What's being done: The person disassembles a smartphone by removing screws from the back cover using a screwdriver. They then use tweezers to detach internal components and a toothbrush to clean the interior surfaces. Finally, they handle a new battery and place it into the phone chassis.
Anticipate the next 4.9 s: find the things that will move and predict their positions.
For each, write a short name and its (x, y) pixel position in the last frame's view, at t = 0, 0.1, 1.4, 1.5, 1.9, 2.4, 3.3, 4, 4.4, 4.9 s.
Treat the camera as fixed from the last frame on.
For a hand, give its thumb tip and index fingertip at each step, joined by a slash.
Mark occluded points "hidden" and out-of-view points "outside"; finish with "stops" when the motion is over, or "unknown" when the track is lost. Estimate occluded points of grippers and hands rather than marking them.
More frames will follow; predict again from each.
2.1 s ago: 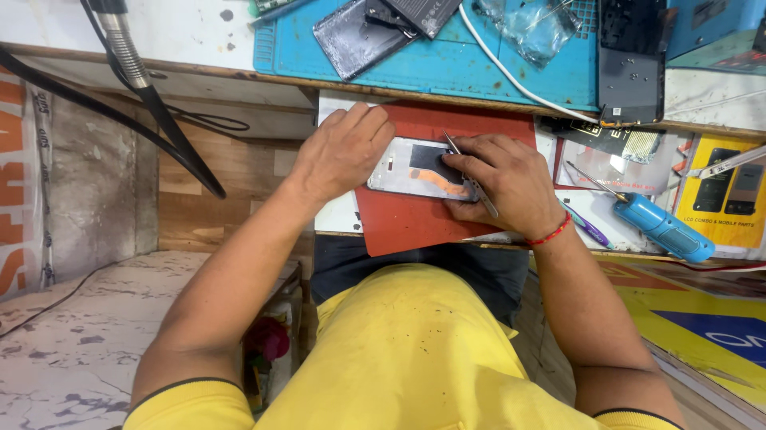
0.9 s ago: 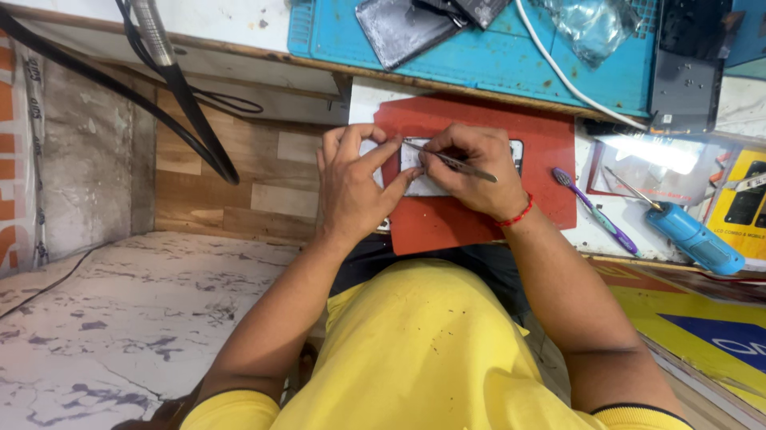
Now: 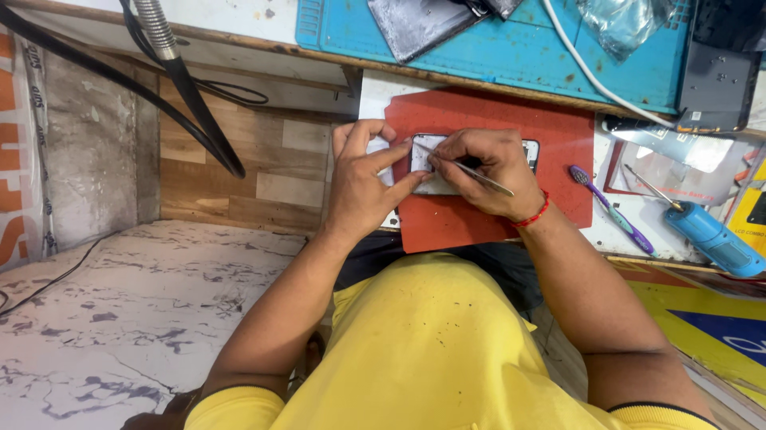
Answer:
smartphone chassis: (474, 165) (474, 165) (474, 166) (474, 164) (476, 166) (481, 162) (503, 155) (496, 155) (503, 153) (498, 166)
metal tweezers: (466, 170) (469, 162) (468, 179) (480, 178) (543, 187) (633, 218) (639, 197) stops
purple toothbrush: (612, 211) (612, 211) (612, 211) (612, 211) (612, 211) (612, 211) (563, 179) (488, 163) (454, 198) (483, 159)
left hand: (425, 179)/(412, 147) (424, 179)/(411, 147) (424, 177)/(413, 144) (424, 177)/(412, 143) (426, 177)/(414, 144) (421, 160)/(409, 136) (459, 197)/(452, 160) (439, 193)/(443, 186) (429, 192)/(435, 187) (437, 194)/(438, 192)
right hand: (439, 158)/(445, 155) (440, 154)/(446, 152) (447, 154)/(455, 158) (454, 152)/(464, 158) (510, 153)/(518, 161) (633, 192)/(635, 182) (566, 194)/(562, 165) (492, 183)/(469, 148) (475, 211)/(444, 175) (503, 184)/(464, 159)

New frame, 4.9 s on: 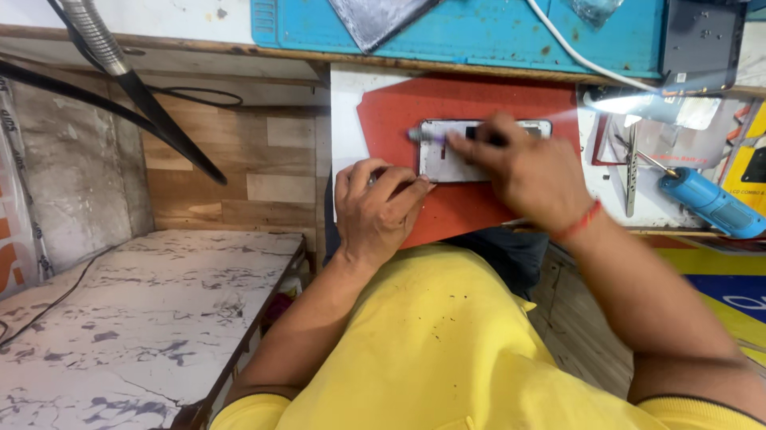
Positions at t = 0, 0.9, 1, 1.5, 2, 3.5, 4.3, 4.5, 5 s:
smartphone chassis: (485, 150) (491, 150) (490, 148) (489, 150) (489, 150) (490, 130) (490, 137) stops
purple toothbrush: (469, 145) (489, 152) (487, 148) (490, 144) (485, 149) (458, 166) (578, 150) (573, 169) (583, 154)
left hand: (425, 185)/(425, 184) (427, 138)/(413, 142) (426, 138)/(414, 148) (425, 163)/(418, 174) (402, 198)/(396, 206) (453, 189)/(425, 97) (454, 190)/(436, 113) (453, 191)/(435, 117) (446, 198)/(435, 122)
right hand: (492, 168)/(449, 147) (504, 162)/(472, 136) (503, 162)/(470, 136) (503, 163)/(473, 134) (500, 168)/(469, 139) (503, 185)/(479, 138) (572, 185)/(557, 138) (574, 183)/(558, 141) (585, 196)/(549, 153)

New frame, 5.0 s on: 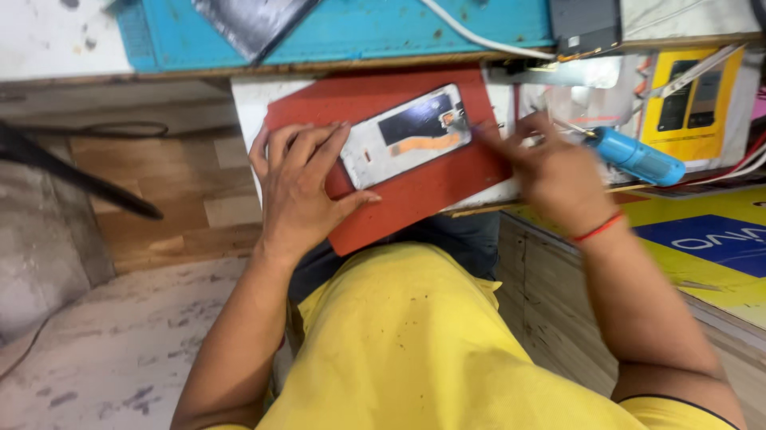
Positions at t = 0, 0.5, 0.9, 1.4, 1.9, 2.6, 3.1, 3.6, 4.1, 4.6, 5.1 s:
smartphone chassis: (405, 137) (404, 143) (406, 140) (406, 140) (408, 134) (404, 161) (417, 167) (427, 160) (421, 163) (414, 176) (420, 170)
purple toothbrush: (497, 140) (434, 175) (440, 165) (455, 157) (475, 143) (554, 162) (511, 172) (494, 147) (483, 147) (472, 148) (497, 154)
left hand: (375, 206)/(345, 133) (377, 206)/(347, 136) (376, 206)/(349, 135) (377, 205)/(347, 135) (375, 201)/(345, 133) (372, 182)/(400, 165) (373, 189)/(424, 177) (390, 192)/(396, 184) (391, 203)/(388, 194) (386, 209)/(408, 206) (366, 186)/(399, 185)
right hand: (510, 179)/(467, 144) (474, 200)/(428, 173) (503, 155)/(438, 155) (485, 157)/(435, 160) (523, 144)/(476, 136) (546, 154)/(553, 142) (476, 186)/(486, 145) (450, 165)/(445, 150) (445, 166)/(441, 153) (438, 174)/(427, 158) (446, 179)/(443, 160)

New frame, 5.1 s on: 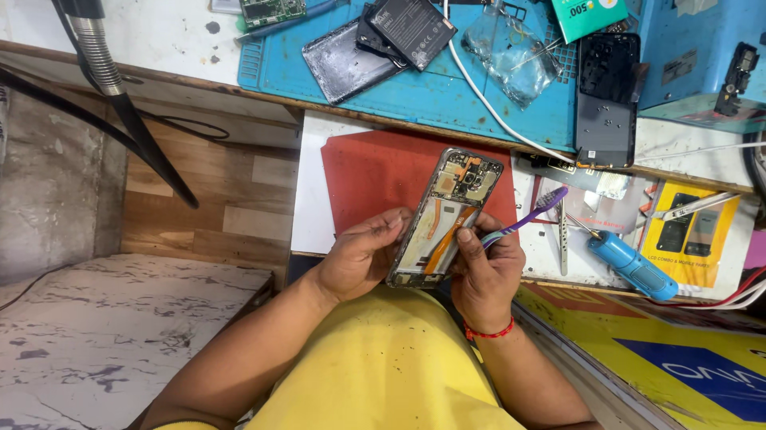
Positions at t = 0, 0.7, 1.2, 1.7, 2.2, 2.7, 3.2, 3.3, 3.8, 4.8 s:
smartphone chassis: (445, 219) (440, 220) (442, 220) (438, 217) (437, 240) (378, 195) (374, 199) stops
purple toothbrush: (517, 223) (495, 216) (515, 226) (503, 224) (450, 227) (488, 209) (442, 209) (430, 244) (450, 210) (444, 256)
left hand: (396, 219)/(425, 227) (407, 221)/(406, 251) (406, 223)/(414, 221) (406, 225)/(413, 222) (394, 211)/(398, 188) (382, 166)/(377, 152) (382, 170)/(339, 158) (370, 166)/(332, 146) (358, 173)/(343, 143) (355, 176)/(349, 145)
right hand: (467, 233)/(467, 216) (458, 227)/(450, 209) (465, 233)/(466, 219) (462, 229)/(458, 213) (435, 238)/(418, 224) (481, 217)/(480, 182) (455, 239)/(432, 197) (446, 268)/(423, 222) (453, 236)/(441, 202) (451, 276)/(414, 251)

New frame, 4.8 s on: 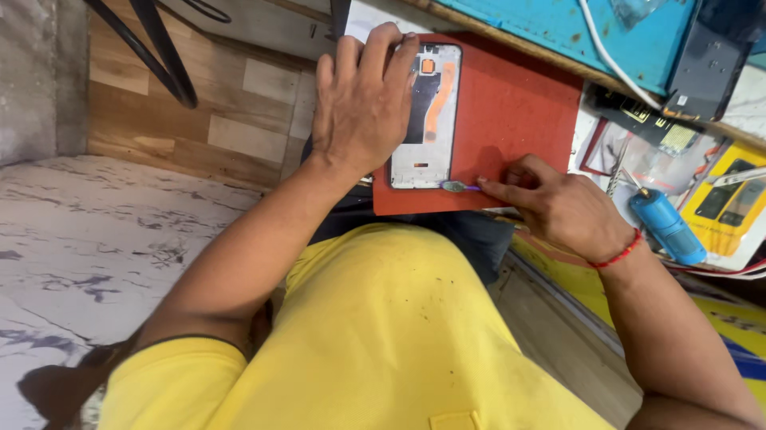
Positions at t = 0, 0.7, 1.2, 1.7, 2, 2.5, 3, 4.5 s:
purple toothbrush: (497, 191) (483, 204) (432, 190) (512, 106) (529, 110) (457, 131) (519, 135) (571, 163)
left hand: (411, 83)/(413, 38) (411, 115)/(423, 79) (409, 203)/(405, 191) (462, 184)/(425, 115) (428, 178)/(435, 98) (409, 194)/(362, 138) (401, 189)/(370, 133) (403, 197)/(369, 129)
right hand: (500, 214)/(464, 182) (467, 210)/(472, 182) (449, 198)/(449, 183) (515, 121)/(514, 97) (530, 127)/(529, 96) (468, 168)/(443, 124) (530, 159)/(507, 117) (497, 94)/(505, 96)

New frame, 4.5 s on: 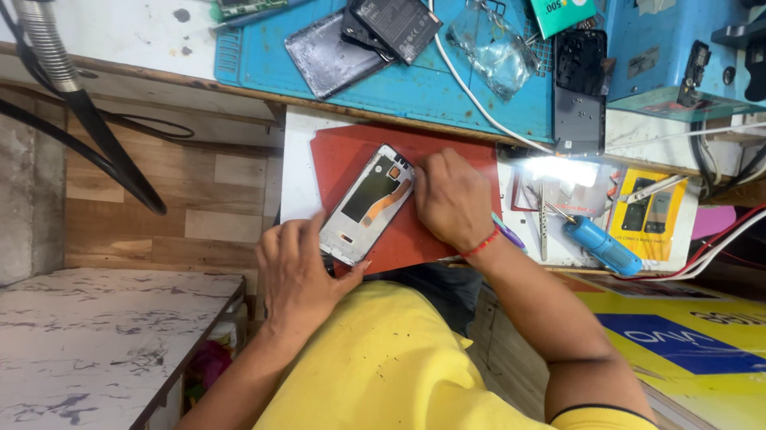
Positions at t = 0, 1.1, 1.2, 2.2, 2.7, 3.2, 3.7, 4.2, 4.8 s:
smartphone chassis: (366, 205) (403, 215) (405, 215) (415, 201) (415, 201) (410, 198) (405, 207) stops
green HD screen box: (563, 10) (563, 10) (563, 10) (563, 10) outside outside (463, 37) (454, 73) outside
replacement phone screen: hidden hidden hidden hidden hidden hidden hidden (492, 178) (555, 141)
left hand: (361, 266)/(320, 216) (285, 282)/(255, 266) (285, 292)/(265, 283) (306, 315)/(278, 297) (344, 295)/(342, 276) (433, 233)/(414, 202) (418, 217)/(418, 172) (548, 75)/outside outside
right hand: (419, 169)/(426, 169) (399, 236)/(381, 213) (402, 236)/(381, 212) (474, 115)/(493, 106) unknown

